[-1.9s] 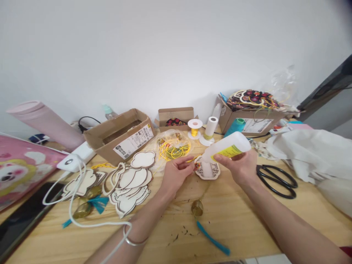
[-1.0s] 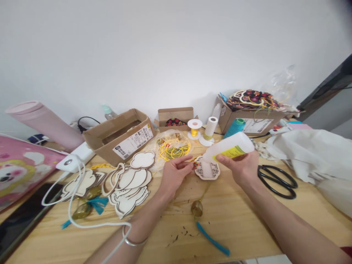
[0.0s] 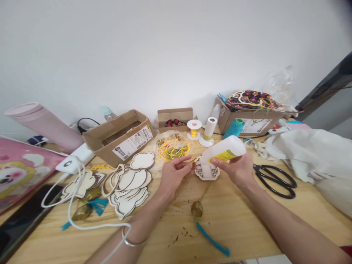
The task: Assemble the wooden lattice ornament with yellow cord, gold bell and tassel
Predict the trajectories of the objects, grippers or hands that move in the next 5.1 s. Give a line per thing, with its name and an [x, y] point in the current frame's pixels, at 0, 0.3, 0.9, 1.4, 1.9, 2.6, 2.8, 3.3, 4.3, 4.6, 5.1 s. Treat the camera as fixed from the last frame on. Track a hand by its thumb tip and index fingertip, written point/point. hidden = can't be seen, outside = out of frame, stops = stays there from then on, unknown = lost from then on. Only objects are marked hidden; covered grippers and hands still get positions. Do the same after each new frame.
white glue bottle with yellow label: [224, 150] [227, 152] [255, 132] [266, 138] [270, 136] [271, 137] [269, 137] [267, 137] [258, 139] [255, 140] [254, 140]
small orange-brown charm: [194, 165] [195, 165] [196, 162] hidden hidden [207, 159] stops
left hand: [195, 163]/[192, 156] [195, 163]/[192, 156] [195, 163]/[193, 155] [201, 159]/[210, 152] [203, 161]/[213, 154] [206, 167]/[209, 154] [204, 175]/[205, 159] [209, 179]/[207, 160] unknown
right hand: [210, 160]/[216, 150] [211, 160]/[217, 153] [247, 132]/[246, 130] [267, 134]/[259, 132] [270, 133]/[261, 131] [273, 133]/[266, 130] [271, 134]/[265, 132] [270, 134]/[264, 132] [263, 134]/[259, 131] [260, 134]/[256, 132] [258, 135]/[256, 132]

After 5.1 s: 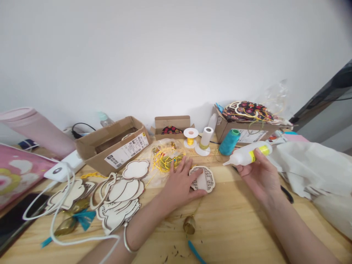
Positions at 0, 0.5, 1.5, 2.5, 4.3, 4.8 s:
white glue bottle with yellow label: [249, 153] [250, 153] [246, 154] [234, 176] [227, 164] [227, 164]
bundle of yellow cords in clear bag: [167, 159] [167, 159] [167, 159] [167, 159] [171, 159] [174, 158]
left hand: [206, 194]/[202, 170] [205, 194]/[202, 172] [204, 192]/[205, 173] [201, 185]/[198, 186] [161, 162]/[169, 151] [165, 165]/[170, 158]
right hand: [253, 148]/[251, 145] [256, 149]/[251, 146] [250, 149]/[248, 146] [234, 170]/[224, 171] unknown

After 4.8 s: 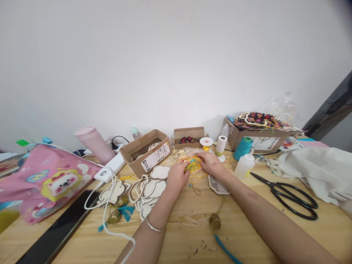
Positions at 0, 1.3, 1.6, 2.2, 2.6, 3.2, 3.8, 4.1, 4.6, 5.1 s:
small red charm: hidden hidden hidden hidden [193, 159] [193, 156] [207, 159] [222, 175] [228, 174] [224, 178]
left hand: [187, 169]/[190, 162] [187, 172]/[195, 169] [187, 172]/[195, 170] [188, 165]/[191, 160] [183, 168]/[189, 166] [182, 170]/[188, 169] [180, 163]/[185, 161] [199, 169]/[203, 166] [228, 173]/[227, 172] [225, 177]/[226, 178]
right hand: [202, 161]/[195, 157] [195, 157]/[196, 160] [195, 158]/[195, 159] [195, 161]/[194, 161] [200, 163]/[195, 165] [194, 161]/[192, 160] [210, 162]/[207, 163] [222, 174]/[219, 177] [230, 174]/[224, 174] [225, 179]/[225, 181]

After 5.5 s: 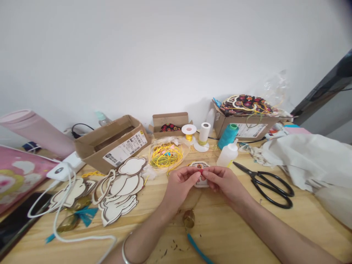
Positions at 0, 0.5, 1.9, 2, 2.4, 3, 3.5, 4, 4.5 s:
large black scissors: [262, 181] [262, 181] [256, 180] [263, 181] [262, 212] [240, 200] [250, 209] [245, 219] [240, 217]
small red charm: [201, 172] [199, 169] [202, 175] [202, 175] [216, 193] [223, 197] [217, 191] [220, 195] [218, 195]
left hand: [201, 172]/[203, 171] [200, 172]/[204, 171] [202, 176]/[205, 181] [202, 177]/[205, 181] [222, 196]/[219, 196] [224, 198]/[222, 196] [219, 192]/[219, 189] [222, 196]/[221, 192] [223, 197]/[224, 195]
right hand: [202, 171]/[201, 174] [206, 174]/[198, 171] [267, 187]/[263, 176] [272, 190]/[272, 179] [242, 211]/[244, 187] [225, 197]/[232, 184] [236, 213]/[235, 193] [234, 220]/[234, 202] [226, 219]/[224, 204]

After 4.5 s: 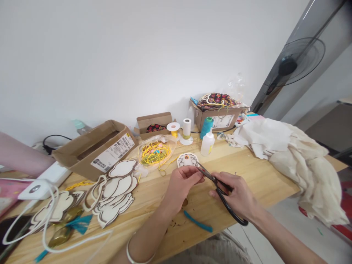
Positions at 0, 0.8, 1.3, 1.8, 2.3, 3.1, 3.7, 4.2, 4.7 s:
large black scissors: [220, 187] [221, 189] [226, 178] [236, 176] [227, 179] [225, 181] [221, 184] [223, 190] [223, 190]
small red charm: [201, 172] [203, 174] [204, 180] [197, 165] [203, 174] stops
left hand: [205, 172]/[206, 171] [207, 173]/[207, 173] [206, 180]/[206, 179] [198, 168]/[195, 164] [205, 176]/[205, 174] [205, 177]/[206, 175] [205, 174]/[205, 172] [207, 175]/[207, 174] [207, 175]/[208, 175]
right hand: [210, 191]/[208, 181] [211, 192]/[207, 179] [216, 179]/[218, 168] [221, 174]/[223, 165] [217, 176]/[221, 169] [215, 182]/[217, 171] [217, 191]/[217, 180] [216, 196]/[216, 187] [216, 196]/[215, 188]

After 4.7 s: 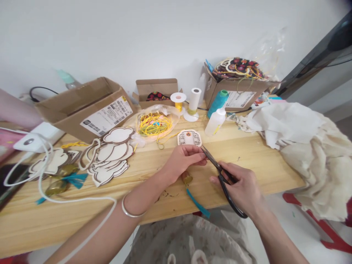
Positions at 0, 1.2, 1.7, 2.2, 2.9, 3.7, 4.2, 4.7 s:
large black scissors: [222, 173] [231, 165] [222, 163] [227, 159] [230, 169] [225, 172] stops
small red charm: [205, 153] [209, 160] [211, 164] [212, 158] [209, 156] [208, 159] stops
left hand: [208, 155]/[208, 155] [211, 162]/[209, 149] [212, 166]/[211, 149] [212, 161]/[212, 153] [212, 157]/[210, 157] [212, 160]/[215, 160] stops
right hand: [212, 176]/[213, 169] [217, 164]/[221, 155] [210, 164]/[213, 152] [216, 157]/[219, 148] [221, 174]/[222, 160] [218, 175]/[217, 167] stops

